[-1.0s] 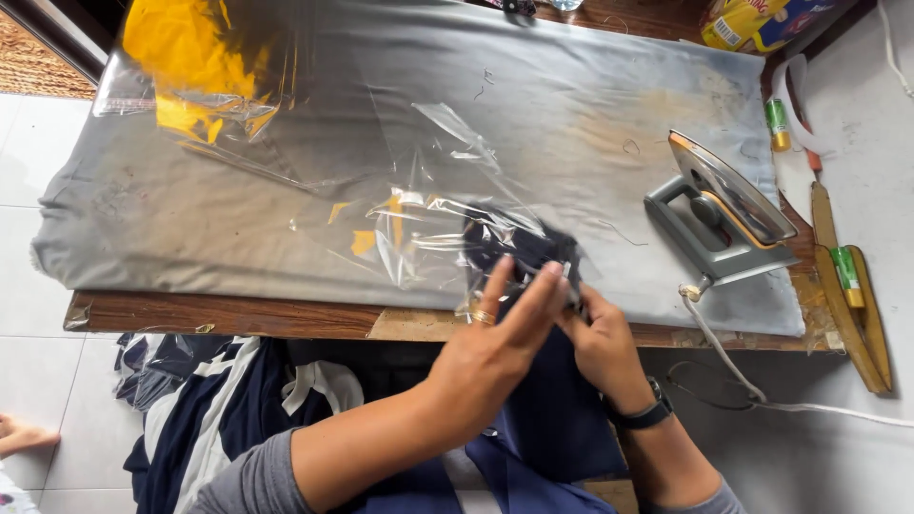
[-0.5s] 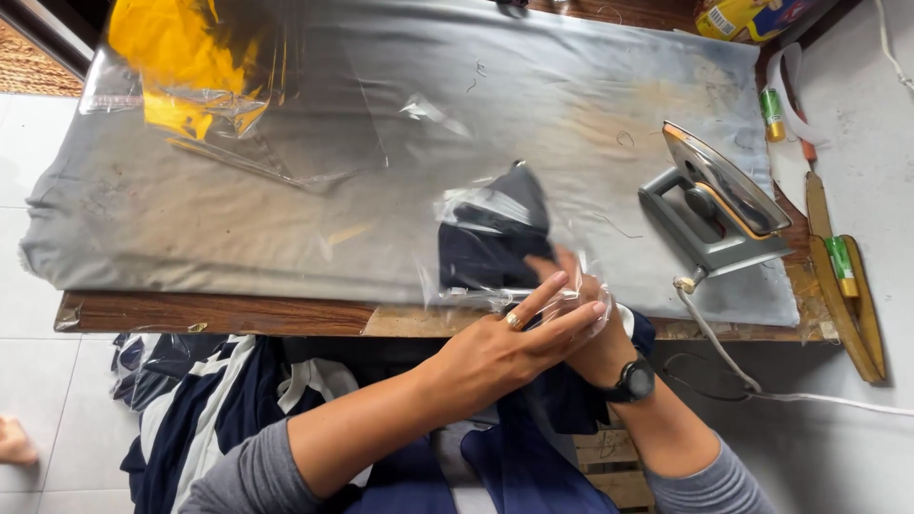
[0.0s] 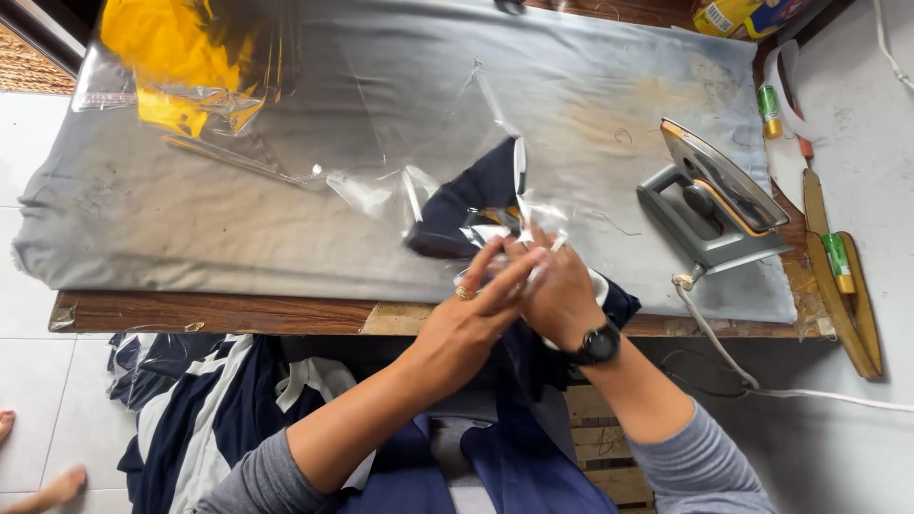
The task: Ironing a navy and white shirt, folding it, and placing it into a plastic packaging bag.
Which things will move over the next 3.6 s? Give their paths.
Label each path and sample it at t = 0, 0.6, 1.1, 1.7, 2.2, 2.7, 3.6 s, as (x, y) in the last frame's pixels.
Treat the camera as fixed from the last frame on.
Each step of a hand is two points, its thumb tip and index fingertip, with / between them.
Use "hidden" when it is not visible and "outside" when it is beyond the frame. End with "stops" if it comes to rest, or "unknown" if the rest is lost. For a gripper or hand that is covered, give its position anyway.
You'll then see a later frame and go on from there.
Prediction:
navy and white shirt: (507, 250) (507, 257) (502, 258) (502, 265) (509, 278) (508, 278) (508, 264)
clear plastic packaging bag: (450, 193) (450, 207) (451, 202) (466, 209) (482, 226) (482, 234) (476, 219)
left hand: (494, 308)/(543, 277) (454, 331)/(501, 305) (448, 339)/(495, 307) (457, 346)/(500, 327) (445, 354)/(428, 323) (438, 344)/(414, 311) (456, 333)/(430, 297)
right hand: (504, 272)/(499, 235) (458, 311)/(453, 240) (473, 294)/(501, 220) (579, 260)/(589, 215) (597, 301)/(603, 258) (581, 324)/(620, 316) (520, 368)/(529, 330)

